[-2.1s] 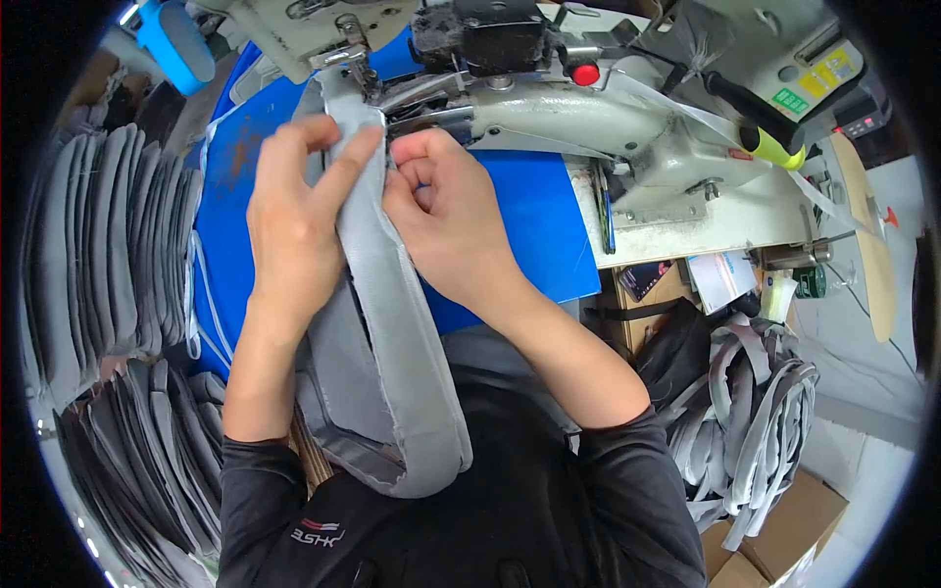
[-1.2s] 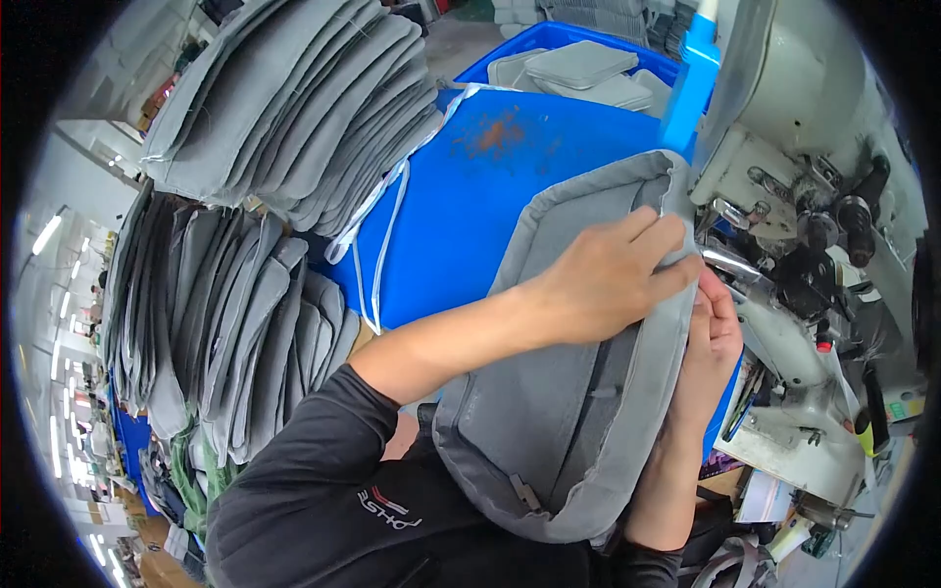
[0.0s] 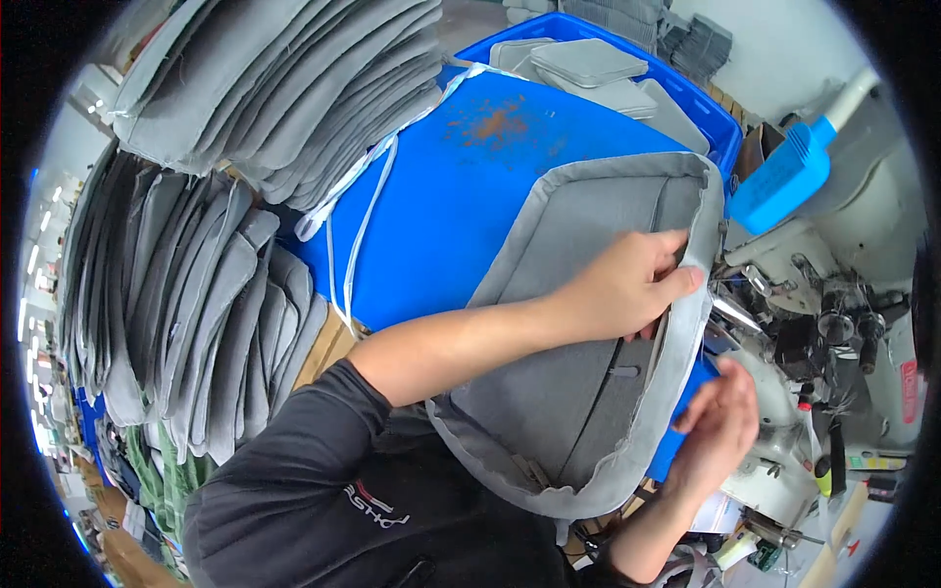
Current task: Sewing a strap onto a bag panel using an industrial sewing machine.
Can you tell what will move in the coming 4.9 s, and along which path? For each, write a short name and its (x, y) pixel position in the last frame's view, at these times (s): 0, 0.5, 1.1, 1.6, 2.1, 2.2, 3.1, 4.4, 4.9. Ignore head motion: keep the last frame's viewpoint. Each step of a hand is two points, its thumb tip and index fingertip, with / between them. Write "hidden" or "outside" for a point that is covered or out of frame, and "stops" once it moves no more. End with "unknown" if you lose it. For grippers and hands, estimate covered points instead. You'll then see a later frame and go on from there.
gray bag panel with sewn-on side strip: (581, 338) (580, 327) (590, 318) (607, 257) (599, 245) (606, 247) (562, 128) (562, 298) (562, 298)
left hand: (702, 275)/(705, 277) (685, 337)/(678, 257) (681, 317)/(685, 257) (690, 308)/(691, 266) (714, 317)/(697, 253) (713, 318)/(707, 267) (554, 239)/(594, 207) (699, 315)/(693, 267) (703, 320)/(698, 258)
right hand: (748, 380)/(725, 362) (710, 367)/(699, 348) (687, 353)/(681, 328) (705, 348)/(690, 325) (629, 383)/(627, 382) (624, 382)/(624, 379) (619, 387)/(628, 378) (796, 402)/(824, 398) (797, 401)/(827, 398)

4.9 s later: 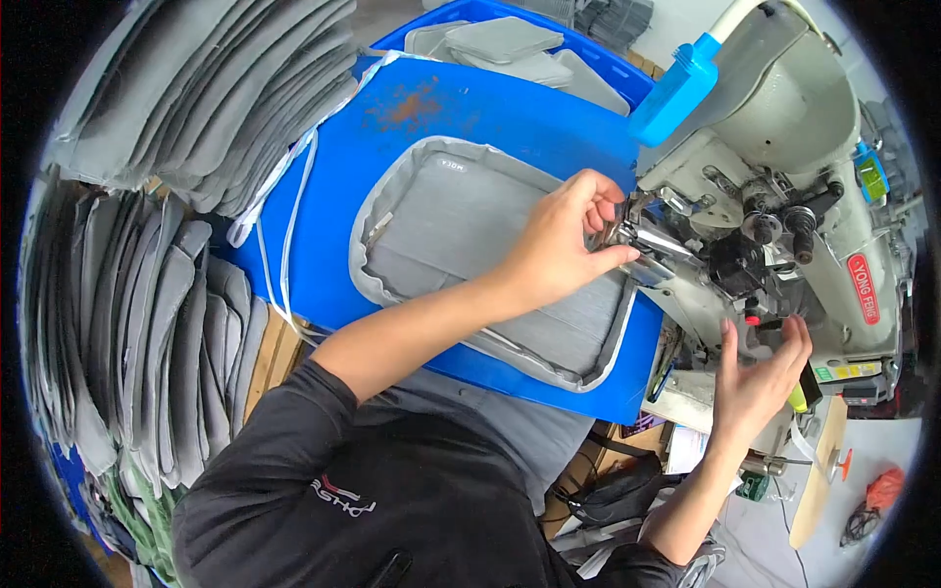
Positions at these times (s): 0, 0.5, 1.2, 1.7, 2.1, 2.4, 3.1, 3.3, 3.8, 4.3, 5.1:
gray bag panel with sewn-on side strip: (488, 257) (488, 257) (454, 272) (446, 285) (298, 542) (298, 542) (406, 228) (412, 248) (376, 421) (460, 370) (455, 384)
flat gray fabric panel: hidden hidden hidden hidden hidden (167, 38) (434, 328) (441, 355) (505, 309) (383, 97) (284, 76)
left hand: (633, 259)/(619, 202) (645, 252)/(629, 210) outside unknown
right hand: (746, 325)/(777, 318) (748, 302)/(771, 271) (490, 361)/(508, 338) (479, 359)/(501, 340) (490, 290)/(513, 150) (532, 36)/(540, 2) (466, 274)/(457, 243) (495, 272)/(487, 244) (546, 301)/(555, 304) (587, 326)/(581, 330) (563, 376)/(596, 385)

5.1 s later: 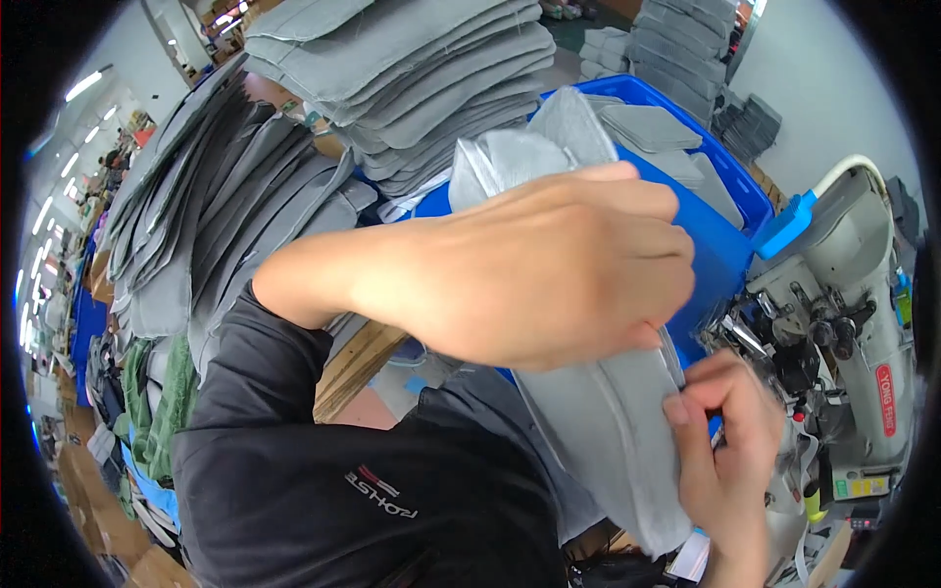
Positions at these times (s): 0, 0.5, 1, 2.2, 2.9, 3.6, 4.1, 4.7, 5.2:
gray bag panel with sewn-on side strip: (595, 382) (594, 370) (584, 356) (638, 358) (648, 317) (660, 306) (666, 280) (671, 292) (675, 266)
flat gray fabric panel: (576, 125) (634, 176) (624, 165) hidden hidden hidden hidden hidden hidden
left hand: (628, 344)/(628, 318) (638, 356)/(650, 329) (641, 338)/(636, 306) (732, 278)/(740, 264) (642, 474)/(714, 400) (638, 439)/(704, 389) (665, 389)/(714, 357) (684, 376)/(710, 351) (697, 357)/(715, 339)
right hand: (667, 401)/(689, 412) (661, 399)/(680, 414) (660, 386)/(680, 388) (725, 357)/(708, 356) (715, 371)/(703, 353) (697, 388)/(694, 371) (705, 359)/(706, 341) (692, 364)/(696, 354) (698, 349)/(701, 340)

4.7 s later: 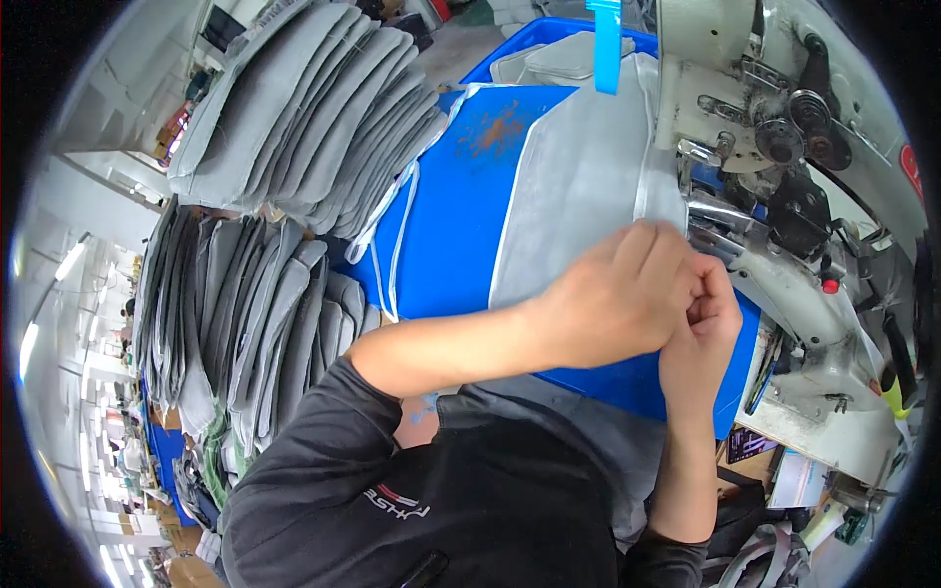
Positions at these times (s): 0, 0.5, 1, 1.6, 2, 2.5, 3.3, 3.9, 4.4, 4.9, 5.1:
gray bag panel with sewn-on side strip: (585, 206) (583, 177) (578, 179) (584, 176) (553, 183) (546, 285) (555, 299) (536, 261) (548, 245) (554, 209) (554, 199)
left hand: (660, 293)/(675, 251) (672, 264)/(682, 233) (637, 259)/(665, 230) (654, 244)/(672, 210) (649, 234)/(639, 166) (663, 204)/(644, 178) (651, 189)/(640, 171) (615, 368)/(625, 335) (635, 349)/(651, 310) (657, 301)/(672, 261) (661, 288)/(675, 250)
right hand: (668, 274)/(669, 260) (673, 253)/(674, 242) (642, 274)/(649, 284) (641, 251)/(645, 246) (648, 256)/(655, 267) (672, 246)/(669, 259) (679, 247)/(670, 273) (661, 272)/(663, 308) (678, 250)/(661, 276) (680, 261)/(674, 246) (687, 269)/(682, 244)

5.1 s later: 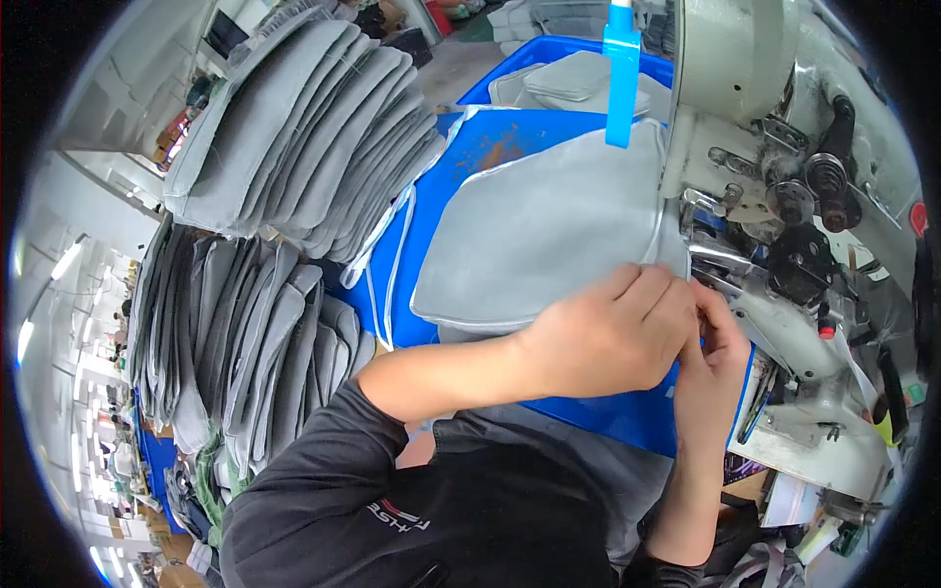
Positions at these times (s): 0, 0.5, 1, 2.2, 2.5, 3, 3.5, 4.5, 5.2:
gray bag panel with sewn-on side strip: (551, 235) (547, 220) (553, 231) (545, 220) (529, 258) (522, 340) (543, 380) (579, 340) (585, 278)
flat gray fabric panel: (463, 334) (481, 318) hidden hidden hidden hidden (566, 539) (618, 531) (635, 463)
left hand: (656, 326)/(672, 290) (655, 300)/(667, 279) (632, 307)/(653, 276) (644, 278)/(654, 260) (647, 278)/(653, 255) (667, 243)/(643, 211) (658, 238)/(642, 212) (528, 513)/(648, 450) (598, 434)/(669, 348)
right hand: (683, 305)/(679, 280) (655, 315)/(659, 335) (631, 323)/(638, 346) (627, 283)/(634, 290) (645, 276)/(643, 286) (664, 269)/(653, 295) (664, 310)/(670, 286) (680, 341)/(674, 312) (688, 318)/(690, 285)

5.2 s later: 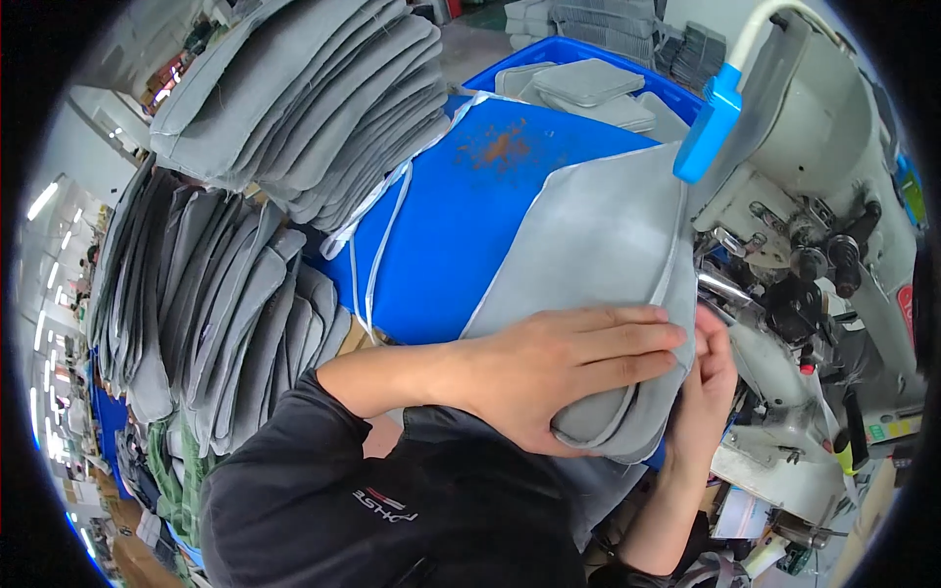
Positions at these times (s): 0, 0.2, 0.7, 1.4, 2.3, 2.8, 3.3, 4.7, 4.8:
gray bag panel with sewn-on side strip: (595, 287) (599, 271) (607, 248) (608, 236) (602, 250) (601, 235) (602, 218) (591, 217) (592, 215)
flat gray fabric panel: (626, 467) (630, 449) (639, 403) (596, 366) hidden hidden hidden hidden hidden
left hand: (592, 438)/(675, 365) (594, 421)/(673, 355) (603, 395)/(677, 309) (627, 380)/(674, 292) (647, 343)/(660, 316) (648, 342)/(671, 309) (664, 312)/(674, 285) (656, 305)/(674, 279) (656, 316)/(669, 289)
right hand: (682, 338)/(687, 308) (684, 343)/(686, 314) (684, 331)/(677, 309) (689, 353)/(668, 317) (661, 348)/(656, 374) (667, 332)/(654, 351) (680, 309)/(667, 312) (634, 307)/(641, 312) (640, 305)/(642, 314)

